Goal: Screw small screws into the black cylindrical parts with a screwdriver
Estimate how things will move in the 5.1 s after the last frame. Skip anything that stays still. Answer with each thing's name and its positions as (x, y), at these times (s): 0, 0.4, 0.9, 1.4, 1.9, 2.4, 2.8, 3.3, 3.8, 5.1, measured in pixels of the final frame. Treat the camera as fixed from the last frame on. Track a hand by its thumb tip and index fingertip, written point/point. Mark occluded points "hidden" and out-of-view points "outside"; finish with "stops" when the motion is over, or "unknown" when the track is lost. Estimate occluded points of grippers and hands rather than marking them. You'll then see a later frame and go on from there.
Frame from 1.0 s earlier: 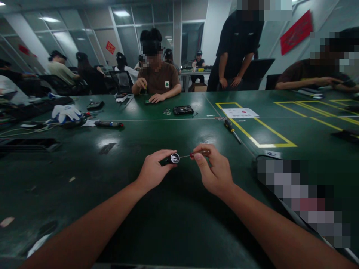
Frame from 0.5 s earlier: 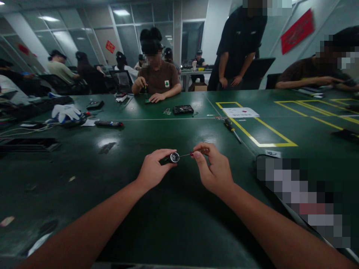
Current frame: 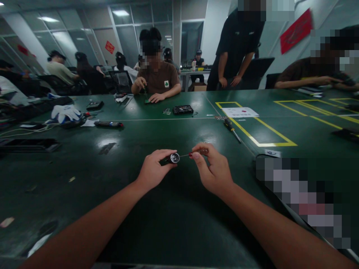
right hand: (195, 153)/(192, 151) (189, 158)/(187, 154) (199, 144)/(195, 146) (204, 139)/(199, 144) (194, 149)/(191, 148) (197, 144)/(193, 147) (203, 140)/(199, 147) (201, 142)/(196, 146) (195, 149)/(191, 150) (193, 152)/(189, 152)

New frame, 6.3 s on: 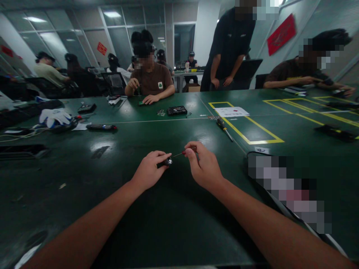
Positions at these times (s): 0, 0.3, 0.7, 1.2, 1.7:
black cylindrical part with silver rim: (166, 162) (166, 162) (167, 161) (166, 162) (170, 169)
left hand: (165, 164)/(172, 154) (166, 164)/(173, 154) (166, 165)/(172, 154) (166, 165)/(172, 155) (169, 171)/(176, 164)

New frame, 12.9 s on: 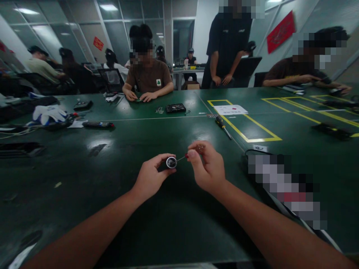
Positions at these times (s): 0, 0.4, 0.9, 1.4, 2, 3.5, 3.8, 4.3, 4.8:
black cylindrical part with silver rim: (169, 164) (167, 163) (166, 161) (164, 160) (164, 160) stops
small red-handled screwdriver: (188, 155) (188, 152) (188, 152) (180, 157) (181, 159) (184, 150) (183, 151) (183, 150) (182, 153)
left hand: (175, 169)/(175, 157) (173, 168)/(173, 154) (172, 167)/(172, 153) (170, 165)/(171, 153) (168, 164)/(169, 151) (167, 163)/(169, 151) stops
right hand: (190, 150)/(188, 148) (191, 149)/(189, 148) (190, 148)/(188, 149) (179, 161)/(177, 159) (185, 154)/(178, 164) (190, 144)/(186, 145) (187, 149)/(183, 148) (189, 145)/(186, 145) (188, 147)/(184, 149)

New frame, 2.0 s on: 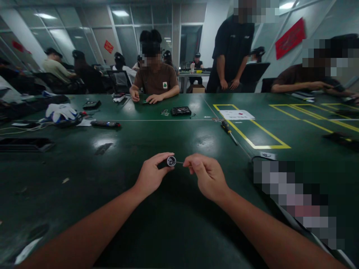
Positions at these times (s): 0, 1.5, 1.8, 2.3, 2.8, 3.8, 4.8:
small red-handled screwdriver: (187, 163) (190, 153) (189, 155) (189, 153) (188, 157) (190, 153) (189, 153)
right hand: (192, 158)/(184, 168) (197, 148)/(192, 149) (193, 152)/(189, 151) (195, 149)/(192, 149) (195, 151)/(190, 153) (199, 145)/(194, 147) (195, 145)/(192, 148)

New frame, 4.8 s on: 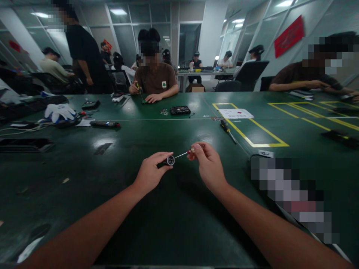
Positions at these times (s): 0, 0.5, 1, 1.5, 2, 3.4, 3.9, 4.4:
right hand: (195, 144)/(191, 147) (202, 140)/(198, 146) (199, 143)/(194, 147) (196, 146)/(189, 152) stops

